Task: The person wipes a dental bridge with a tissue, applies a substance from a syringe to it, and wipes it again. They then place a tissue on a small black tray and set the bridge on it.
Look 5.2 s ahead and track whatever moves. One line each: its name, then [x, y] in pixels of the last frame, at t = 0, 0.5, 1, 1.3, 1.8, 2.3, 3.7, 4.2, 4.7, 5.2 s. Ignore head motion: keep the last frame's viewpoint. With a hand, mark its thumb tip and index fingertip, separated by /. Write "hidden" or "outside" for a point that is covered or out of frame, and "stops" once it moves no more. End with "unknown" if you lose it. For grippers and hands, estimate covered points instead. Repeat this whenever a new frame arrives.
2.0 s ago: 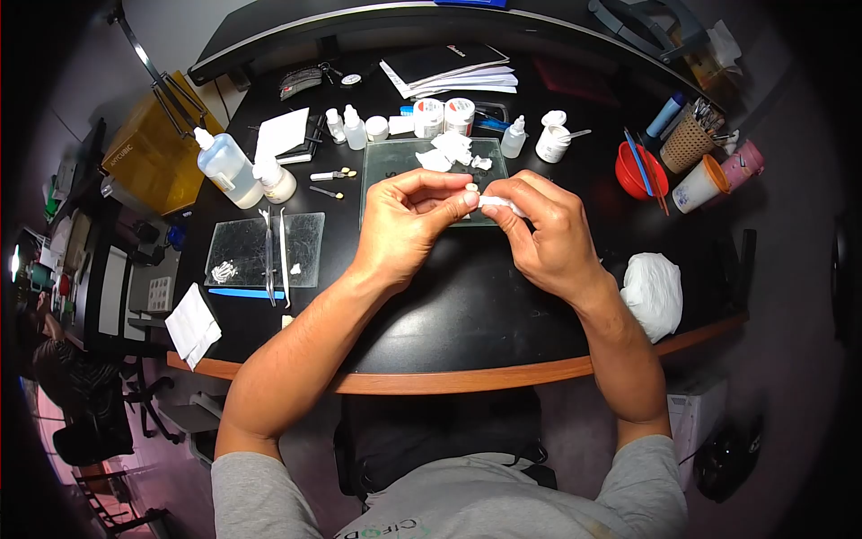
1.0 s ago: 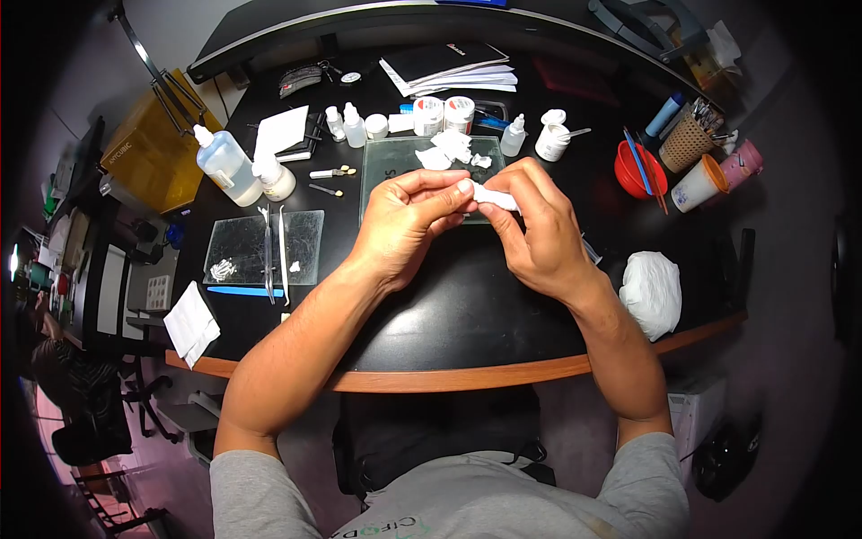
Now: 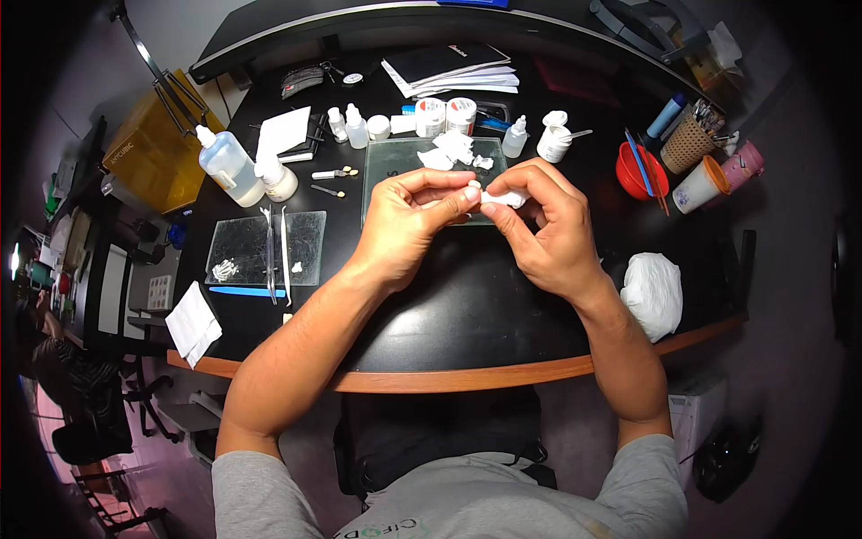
small twisted white tissue: [505, 199] [506, 206] [530, 207] [496, 194] [510, 190] [509, 175] [504, 188] [493, 190] [495, 194] [497, 183]
left hand: [472, 195]/[472, 179] [473, 203]/[473, 180] [478, 197]/[478, 170] [462, 182]/[473, 159] [463, 182]/[475, 163] [463, 186]/[475, 167] [468, 190]/[476, 178] [468, 192]/[475, 177] [473, 195]/[481, 175] [476, 199]/[487, 185]
right hand: [489, 204]/[493, 192] [487, 213]/[497, 199] [493, 194]/[488, 208] [504, 184]/[500, 201] [503, 186]/[503, 194] [506, 182]/[509, 179] [514, 182]/[506, 180] [499, 188]/[500, 188] [501, 191]/[496, 188] [508, 190]/[501, 170]

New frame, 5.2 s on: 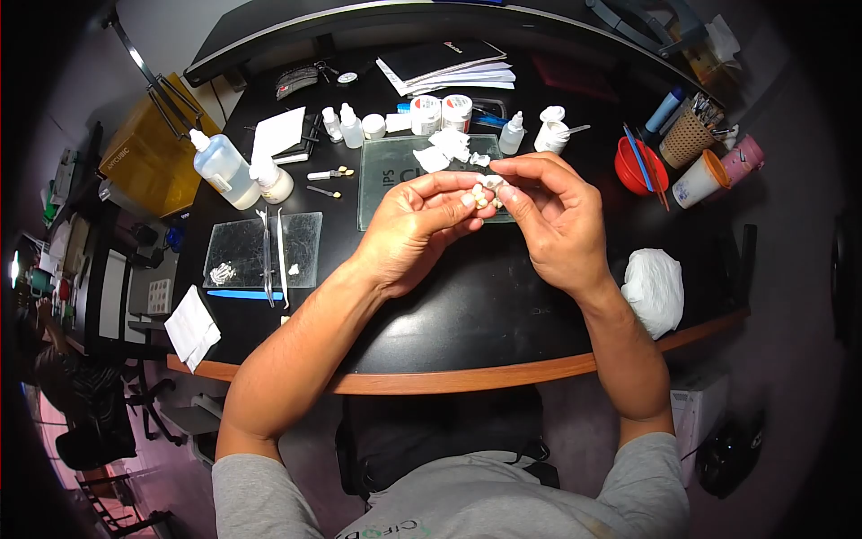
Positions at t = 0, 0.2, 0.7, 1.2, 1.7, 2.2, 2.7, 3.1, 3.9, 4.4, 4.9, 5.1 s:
small twisted white tissue: [493, 181] [493, 186] [501, 190] [512, 192] [489, 202] [520, 185] [489, 195] [536, 177] [523, 199] [517, 207] stops
right hand: [504, 188]/[496, 167] [510, 189]/[501, 173] [507, 189]/[503, 153] [499, 196]/[511, 177] [495, 207]/[495, 202] [509, 191]/[511, 176] [496, 202]/[492, 188] [523, 177]/[521, 160] [503, 197]/[502, 188] [501, 206]/[500, 197] stops

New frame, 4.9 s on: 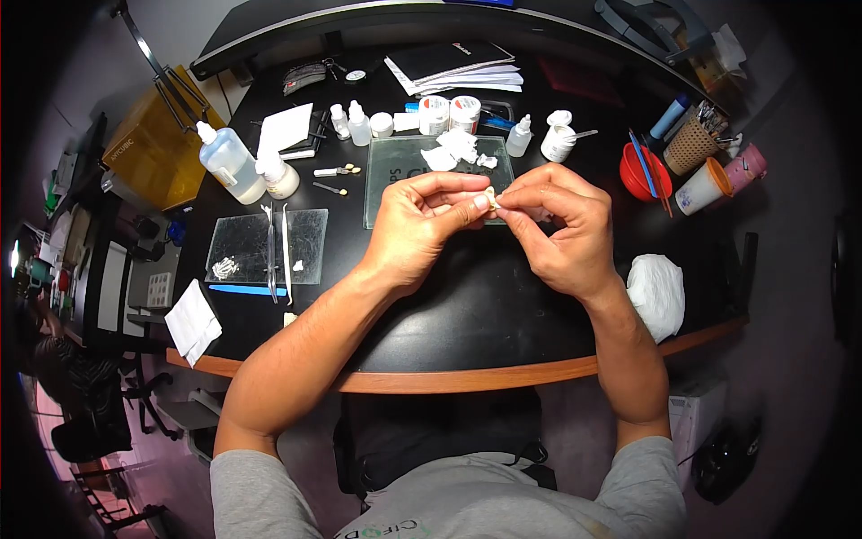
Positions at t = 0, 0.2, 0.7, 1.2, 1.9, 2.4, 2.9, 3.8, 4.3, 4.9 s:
small twisted white tissue: [525, 212] [528, 214] [517, 215] [521, 213] [519, 217] [532, 197] [524, 201] [501, 206] [503, 198] [497, 205]
right hand: [509, 211]/[506, 203] [509, 212]/[506, 203] [504, 214]/[501, 208] [505, 212]/[503, 205] [503, 213]/[499, 206] [516, 198]/[515, 185] [511, 200]/[512, 193] [502, 211]/[501, 203] [509, 201]/[509, 196] [501, 208]/[499, 200]

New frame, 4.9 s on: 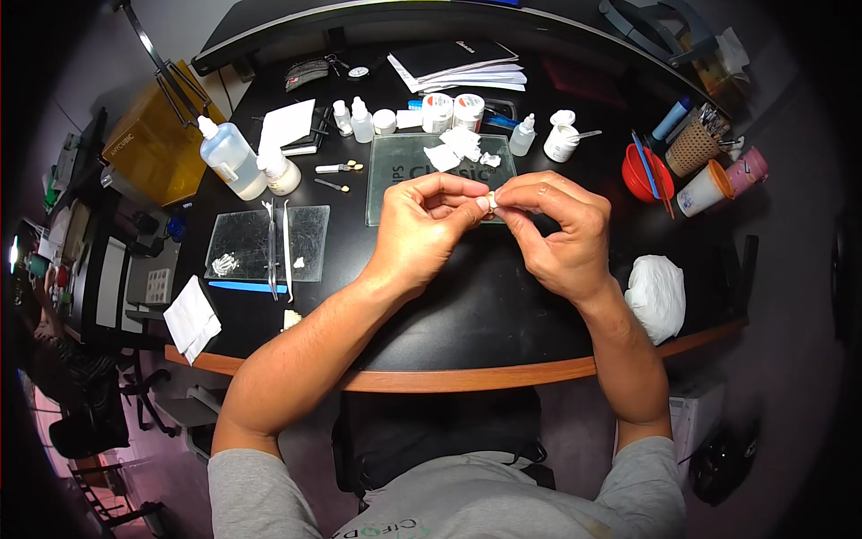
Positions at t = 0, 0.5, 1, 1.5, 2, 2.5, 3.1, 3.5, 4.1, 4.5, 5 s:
small twisted white tissue: [502, 203] [537, 196] [533, 195] [531, 201] [527, 208] [524, 208] [522, 208] [522, 207] [529, 204] stops
right hand: [505, 207]/[504, 199] [518, 193]/[515, 183] [521, 194]/[518, 187] [515, 199]/[515, 187] [510, 206]/[509, 199] [509, 206]/[508, 199] [510, 209]/[505, 203] [510, 207]/[507, 202] [517, 200]/[516, 193] stops

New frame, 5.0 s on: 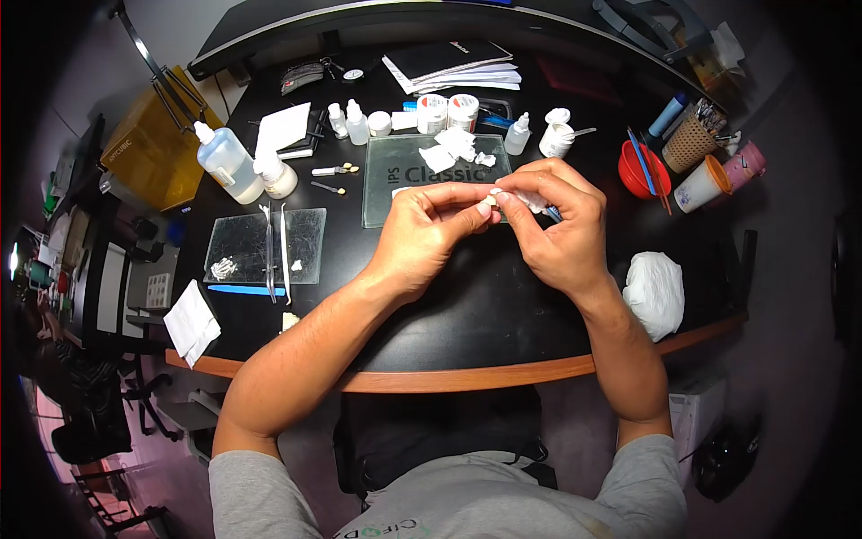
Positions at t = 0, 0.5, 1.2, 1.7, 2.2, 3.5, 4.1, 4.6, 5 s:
ivory dental bridge: [490, 199] [486, 191] [460, 175] [465, 177] [430, 162] hidden hidden hidden hidden
small twisted white tissue: [527, 201] [539, 203] [519, 258] stops
small black tray: [295, 135] [295, 135] [295, 135] [295, 135] [295, 135] [295, 135] [271, 137] [253, 139] [248, 141]
left hand: [490, 210]/[497, 192] [483, 199]/[491, 181] [460, 179]/[466, 166] [465, 183]/[468, 171] [424, 165]/[425, 153] [470, 215]/[471, 208] [513, 231]/[515, 205] [516, 247]/[522, 208] [523, 244]/[528, 205]
right hand: [511, 196]/[509, 186] [521, 194]/[518, 186] [507, 205]/[506, 198] [506, 200]/[506, 191] [505, 205]/[504, 195] [475, 160]/[463, 152] [298, 139]/[277, 99] [292, 158]/[273, 129] [285, 162]/[266, 125]

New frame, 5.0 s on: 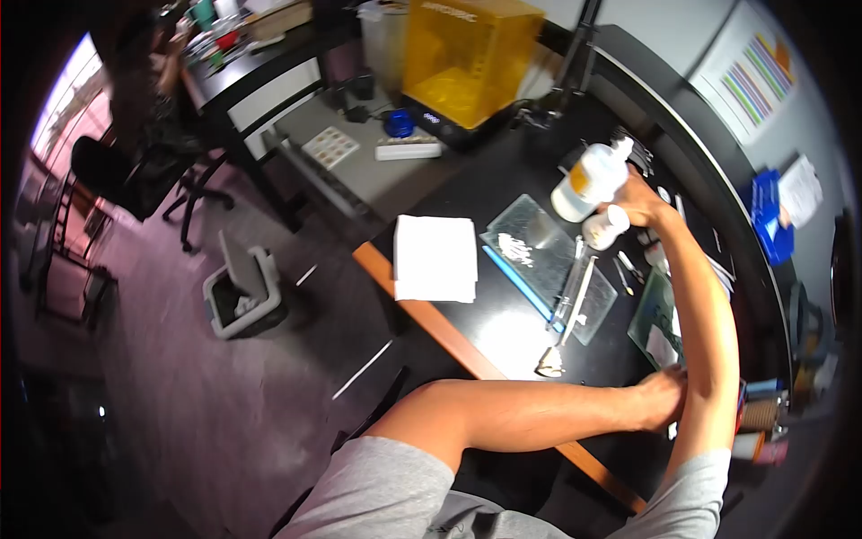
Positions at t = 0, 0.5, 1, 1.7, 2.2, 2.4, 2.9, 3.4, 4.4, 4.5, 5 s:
ivory dental bridge: hidden hidden hidden hidden hidden hidden hidden hidden [734, 247] [719, 235] [705, 233]
small black tray: [579, 158] [616, 170] [614, 144] [709, 198] [718, 380] [670, 419] [634, 419] stops
flat folded white tissue: hidden hidden [627, 152] [724, 208] [729, 397] [679, 434] [646, 430] [659, 396] stops
thin red-handled brush: hidden hidden hidden hidden hidden hidden [636, 390] [645, 399] [668, 408] [661, 411] [669, 440]
left hand: [675, 417]/[694, 398] [671, 411]/[684, 399] [669, 408]/[676, 399] [685, 376]/[680, 371] [688, 305]/[682, 301] [693, 299]/[689, 295] [692, 305]/[688, 299] [700, 307]/[694, 301] [733, 235]/[732, 237] [720, 223]/[717, 224] [705, 222]/[705, 222]
right hand: [599, 214]/[597, 163] [603, 204]/[604, 149] [630, 186]/[627, 128] [721, 252]/[719, 173] [714, 430]/[740, 352] [665, 467]/[696, 389] [633, 464]/[672, 384] [640, 458]/[681, 405] [683, 378]/[681, 376] [677, 381]/[676, 373] [701, 412]/[694, 405]

